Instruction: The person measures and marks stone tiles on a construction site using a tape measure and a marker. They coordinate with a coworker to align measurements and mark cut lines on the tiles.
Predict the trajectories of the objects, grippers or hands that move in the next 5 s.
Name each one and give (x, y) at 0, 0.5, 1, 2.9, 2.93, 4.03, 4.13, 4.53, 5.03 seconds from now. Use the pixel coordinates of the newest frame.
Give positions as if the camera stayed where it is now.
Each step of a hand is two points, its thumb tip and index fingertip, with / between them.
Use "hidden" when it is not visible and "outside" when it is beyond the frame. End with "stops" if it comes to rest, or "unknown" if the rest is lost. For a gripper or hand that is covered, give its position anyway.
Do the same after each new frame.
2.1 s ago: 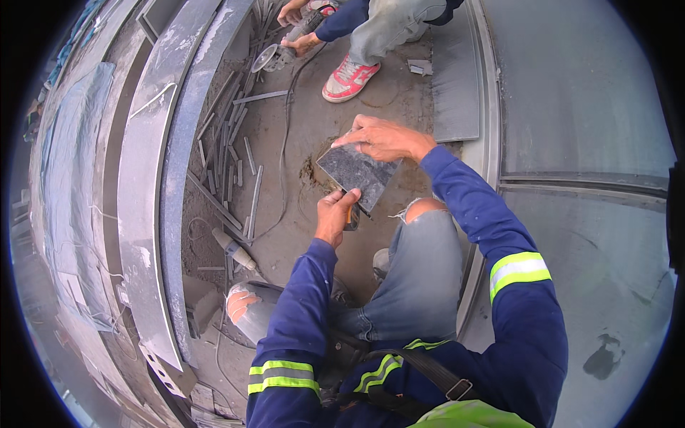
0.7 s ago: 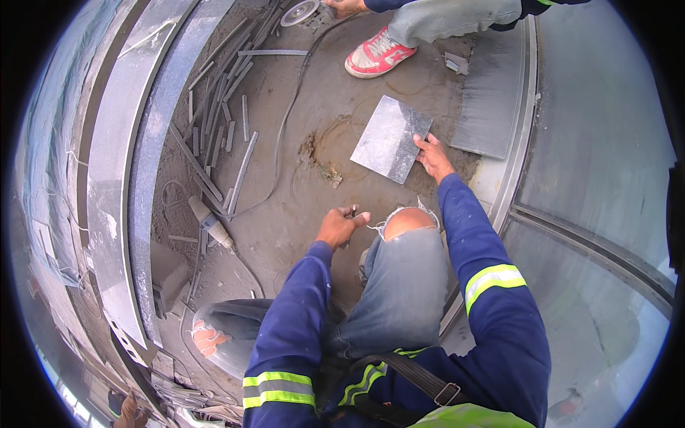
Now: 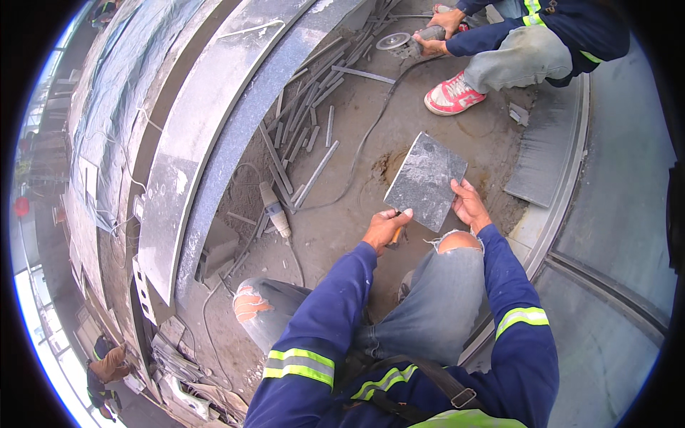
dark gray stone tile: (426, 182) (351, 179) (361, 180) (355, 141) (357, 137) (383, 132) (384, 136) (362, 149) (370, 100)
orange and black tape measure: (397, 234) (346, 238) (334, 220) (339, 192) (341, 189) (364, 194) (354, 196) (291, 181) (302, 218)
thin black marker: (402, 223) (357, 228) (344, 211) hidden hidden hidden (373, 185) (347, 199) (315, 215)
left hand: (409, 209)/(402, 214) (345, 211)/(348, 218) (347, 187)/(344, 202) (335, 170)/(335, 178) (338, 166)/(338, 174) (367, 173)/(367, 173) (357, 179)/(357, 177) (307, 162)/(303, 162) (315, 199)/(311, 195)
right hand: (454, 180)/(448, 173) (375, 167)/(370, 167) (376, 165)/(349, 151) (388, 139)/(381, 148) (388, 139)/(380, 143) (402, 152)/(394, 143) (423, 147)/(401, 143) (385, 174)/(377, 159) (353, 124)/(352, 121)

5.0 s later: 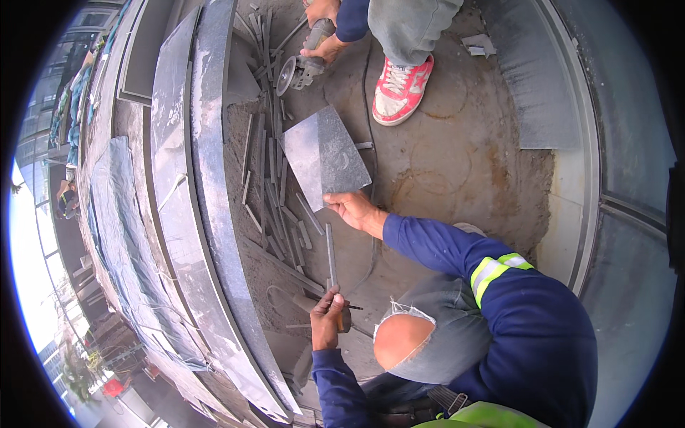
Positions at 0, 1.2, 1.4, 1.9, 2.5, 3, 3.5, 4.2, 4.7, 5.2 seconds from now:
orange and black tape measure: (342, 318) (358, 245) (351, 211) (345, 208) (361, 202) (397, 235) (376, 242) (370, 219) stops
thin black marker: (352, 307) (370, 238) (368, 203) (358, 206) (376, 203) (406, 221) (387, 230) (357, 202) (353, 203) (379, 214)
long narrow gray stone strip: (331, 257) (331, 257) (331, 257) (331, 257) (331, 257) (335, 263) (326, 155) (344, 104) (349, 109) (354, 115)
left hand: (342, 297)/(339, 288) (348, 219)/(348, 216) (334, 188)/(341, 189) (330, 188)/(338, 190) (344, 185)/(349, 187) (375, 217)/(383, 214) (356, 220)/(356, 216) (368, 190)/(340, 190) (365, 191)/(331, 195) (355, 194)/(336, 198)
right hand: (327, 196)/(325, 192) (363, 160)/(356, 137) (357, 147)/(354, 128) (360, 177)/(360, 168) (310, 203)/(299, 201) (332, 230)/(327, 233) (365, 161)/(366, 154) (348, 104)/(348, 99) (352, 113)/(352, 110) (371, 124)/(361, 105)

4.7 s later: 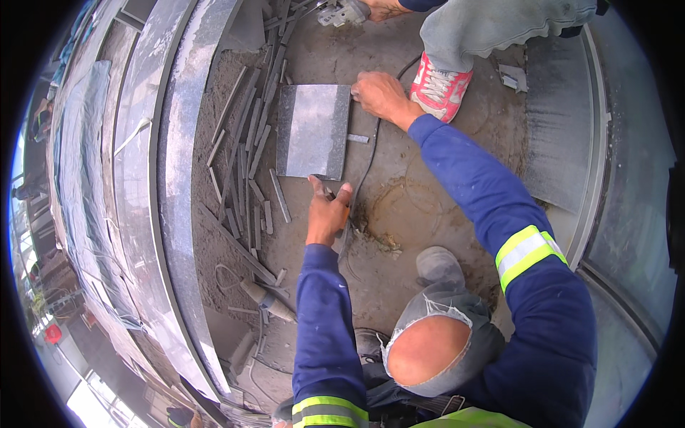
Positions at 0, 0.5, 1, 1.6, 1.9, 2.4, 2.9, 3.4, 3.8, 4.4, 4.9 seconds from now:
orange and black tape measure: (344, 217) (341, 220) (339, 219) (340, 222) (346, 239) (397, 346) outside outside outside outside outside
thin black marker: (331, 195) (355, 215) (355, 213) (359, 212) (360, 232) (409, 344) outside outside outside outside outside
long narrow gray stone strip: (358, 92) (362, 100) (364, 106) (368, 105) (368, 105) (368, 105) (368, 105) (368, 105) hidden hidden hidden
left hand: (348, 186)/(307, 180) (337, 187)/(312, 183) (334, 186)/(313, 182) (332, 191)/(314, 186) (348, 210)/(326, 200) (405, 320)/(400, 309) outside outside outside outside outside
right hand: (358, 97)/(359, 94) (376, 115)/(372, 92) (386, 117)/(384, 103) (352, 133)/(357, 98) (351, 149)/(358, 110) (454, 288)/(448, 270) (476, 413)/(487, 382) outside outside/(481, 427) outside outside

